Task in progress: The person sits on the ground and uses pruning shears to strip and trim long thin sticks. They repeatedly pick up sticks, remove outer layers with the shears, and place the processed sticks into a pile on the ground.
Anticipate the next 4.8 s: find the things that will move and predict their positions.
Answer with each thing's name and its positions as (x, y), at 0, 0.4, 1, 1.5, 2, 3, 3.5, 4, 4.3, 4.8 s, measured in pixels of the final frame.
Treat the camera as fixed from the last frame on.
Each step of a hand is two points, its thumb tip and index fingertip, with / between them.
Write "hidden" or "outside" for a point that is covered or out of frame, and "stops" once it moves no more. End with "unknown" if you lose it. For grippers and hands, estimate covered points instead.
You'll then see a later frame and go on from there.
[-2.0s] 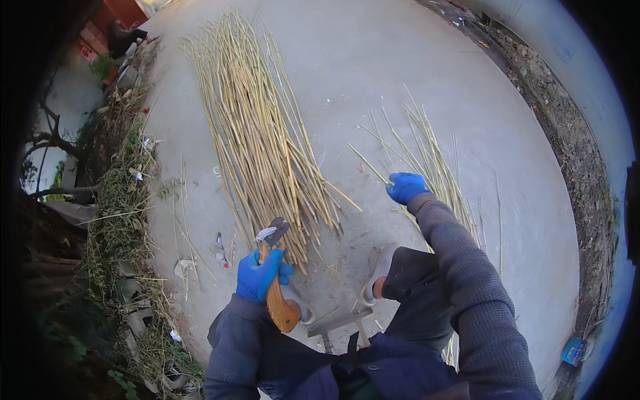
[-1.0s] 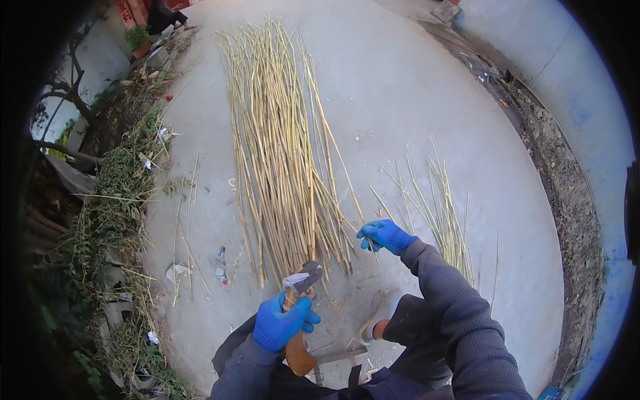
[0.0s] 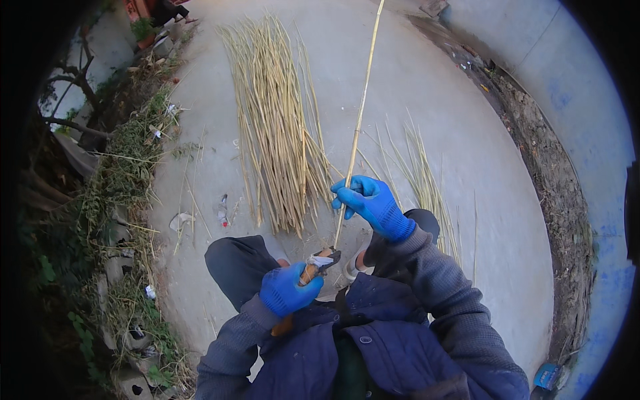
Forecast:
pruning shears with wooden handle: (303, 280) (308, 277) (309, 282) (310, 284) (309, 275) (307, 257) (321, 207) (262, 147) (327, 183) (247, 159)
long thin pale stick: (360, 118) (353, 128) (369, 150) (382, 146) (354, 142) (374, 121) (343, 84) (334, 104) (377, 137) (329, 138)
left hand: (319, 280)/(308, 278) (323, 276)/(312, 275) (321, 282)/(309, 278) (322, 288)/(309, 284) (323, 278)/(309, 275) (329, 260)/(329, 253) (344, 194)/(342, 195) (257, 115)/(263, 119) (334, 152)/(334, 158) (243, 129)/(247, 131)
right hand: (343, 190)/(335, 189) (335, 203)/(335, 201) (340, 218)/(347, 222) (357, 197)/(347, 195) (358, 177)/(347, 177) (361, 193)/(347, 190) (350, 219)/(347, 206) (410, 299)/(405, 290) (397, 246)/(387, 233) (428, 311)/(419, 298)

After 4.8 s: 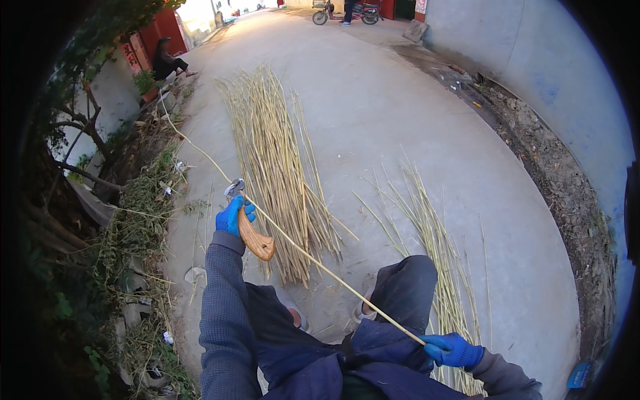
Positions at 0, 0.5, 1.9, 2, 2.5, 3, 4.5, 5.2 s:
pruning shears with wooden handle: (245, 222) (267, 241) (220, 243) (228, 245) (254, 250) (269, 253) (266, 248) (276, 249)
long thin pale stick: (275, 226) (328, 275) (472, 281) (473, 283) (487, 351) hidden hidden hidden
long thin crooked stick: (313, 197) (313, 197) (313, 197) (313, 197) (313, 197) (313, 197) (302, 174) (481, 199)
left hand: (237, 196)/(243, 196) (260, 215)/(265, 216) (208, 222)/(214, 220) (219, 222)/(225, 221) (260, 229)/(262, 227) (272, 228)/(278, 231) (268, 230)/(275, 234) (278, 226)/(282, 229)
right hand: (426, 350)/(417, 339) (364, 311)/(356, 306) (500, 309)/(500, 308) (499, 311)/(499, 310) (488, 360)/(488, 362) (499, 371)/(505, 369) (373, 227)/(377, 234) (595, 350)/(596, 348)

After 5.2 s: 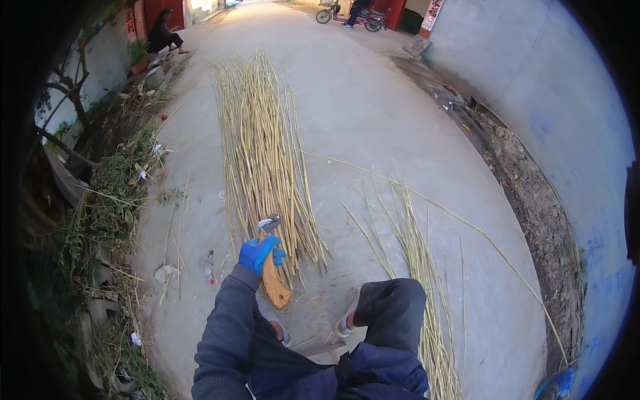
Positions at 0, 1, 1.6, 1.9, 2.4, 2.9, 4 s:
pruning shears with wooden handle: (269, 262) (287, 277) (308, 345) (312, 356) (314, 346) (310, 341) (303, 334)
long thin crooked stick: (470, 225) (466, 224) (376, 175) (365, 200) (360, 215) (378, 173) (370, 151)
left hand: (273, 236)/(276, 240) (294, 252)/(296, 254) (322, 348)/(319, 341) (327, 358)/(318, 352) (325, 351)/(315, 348) (322, 346)/(310, 342) (317, 338)/(312, 328)
right hand: (567, 367)/(568, 366) (450, 317)/(443, 315) (347, 248)/(348, 248) (345, 230)/(347, 230) (338, 247)/(341, 244) (334, 256)/(343, 259) (321, 293)/(324, 290)

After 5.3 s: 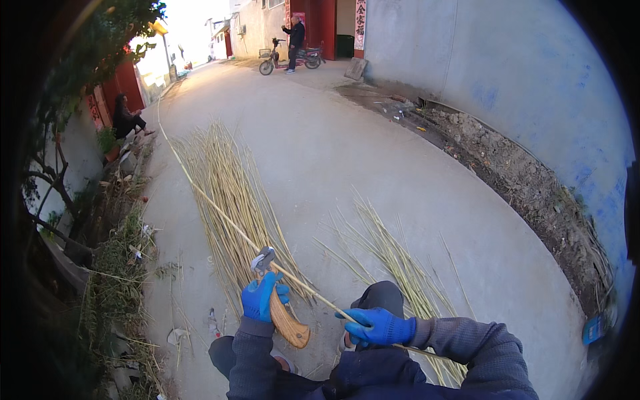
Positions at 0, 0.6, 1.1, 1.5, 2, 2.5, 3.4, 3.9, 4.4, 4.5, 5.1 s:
pruning shears with wooden handle: (275, 300) (224, 288) (275, 315) (246, 299) (263, 316) (268, 309) (143, 303) (240, 299) (243, 303) (244, 308) (246, 300)
long thin crooked stick: (255, 247) (229, 266) (278, 278) (272, 285) (292, 308) (304, 309) (387, 281) (457, 335) hidden hidden hidden
left hand: (269, 275)/(273, 275) (215, 264)/(221, 265) (278, 291)/(282, 294) (242, 274)/(249, 276) (257, 292)/(262, 294) (257, 281)/(263, 283) (135, 281)/(138, 279) (241, 280)/(243, 277) (257, 289)/(259, 294) (257, 290)/(263, 295) (247, 276)/(252, 280)
right hand: (350, 326)/(342, 319) (397, 359)/(387, 352) (331, 319)/(323, 319) (379, 346)/(370, 345) (347, 343)/(348, 337) (350, 343)/(344, 329) (463, 326)/(461, 321) (455, 339)/(454, 336) (478, 394)/(477, 394) (482, 397)/(481, 398) (395, 259)/(397, 259)

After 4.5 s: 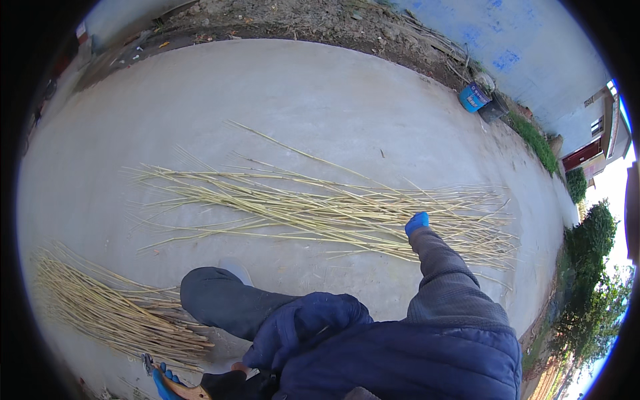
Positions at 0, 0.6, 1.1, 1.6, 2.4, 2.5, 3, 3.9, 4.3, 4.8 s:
pruning shears with wooden handle: (172, 385) (161, 388) (155, 397) (159, 397) (166, 395) (167, 394) outside outside outside outside
thicker long yellow stick: hidden hidden (96, 327) (94, 330) hidden hidden outside outside outside hidden
left hand: (155, 367)/(164, 358) (139, 375)/(145, 369) (144, 392)/(153, 385) (151, 390)/(154, 383) (146, 388)/(149, 382) (147, 388)/(151, 383) outside outside outside outside
right hand: (412, 228)/(411, 229) (195, 202)/(198, 198) (175, 321)/(174, 309) (168, 317)/(170, 316) (165, 341)/(159, 334) (177, 346)/(169, 339) (158, 366)/(165, 365) (182, 398)/(182, 392) outside/(142, 397) (121, 391)/(118, 384)

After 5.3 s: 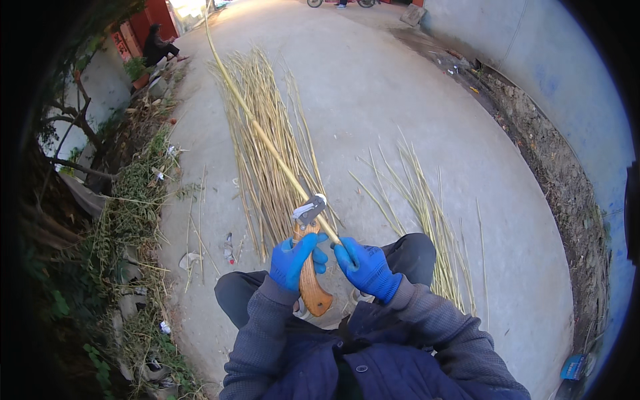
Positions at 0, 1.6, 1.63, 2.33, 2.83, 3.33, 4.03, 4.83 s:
pruning shears with wooden handle: (307, 255) (319, 212) (308, 206) (356, 236) (341, 205) (293, 170) (277, 170) (246, 215)
thicker long yellow stick: (268, 145) (344, 203) (341, 208) (375, 214) (376, 218) (376, 245) (391, 278) (466, 298)
left hand: (310, 235)/(319, 236) (321, 189)/(325, 190) (309, 181)/(313, 182) (361, 211)/(364, 212) (347, 181)/(349, 182) (297, 146)/(299, 147) (280, 146)/(283, 147) (258, 200)/(258, 193)
right hand: (340, 254)/(343, 249) (387, 279)/(388, 277) (391, 293)/(393, 290) (403, 270)/(403, 269) (430, 314)/(425, 303) (434, 337)/(431, 327) (428, 331)/(427, 327) (444, 270)/(446, 275)

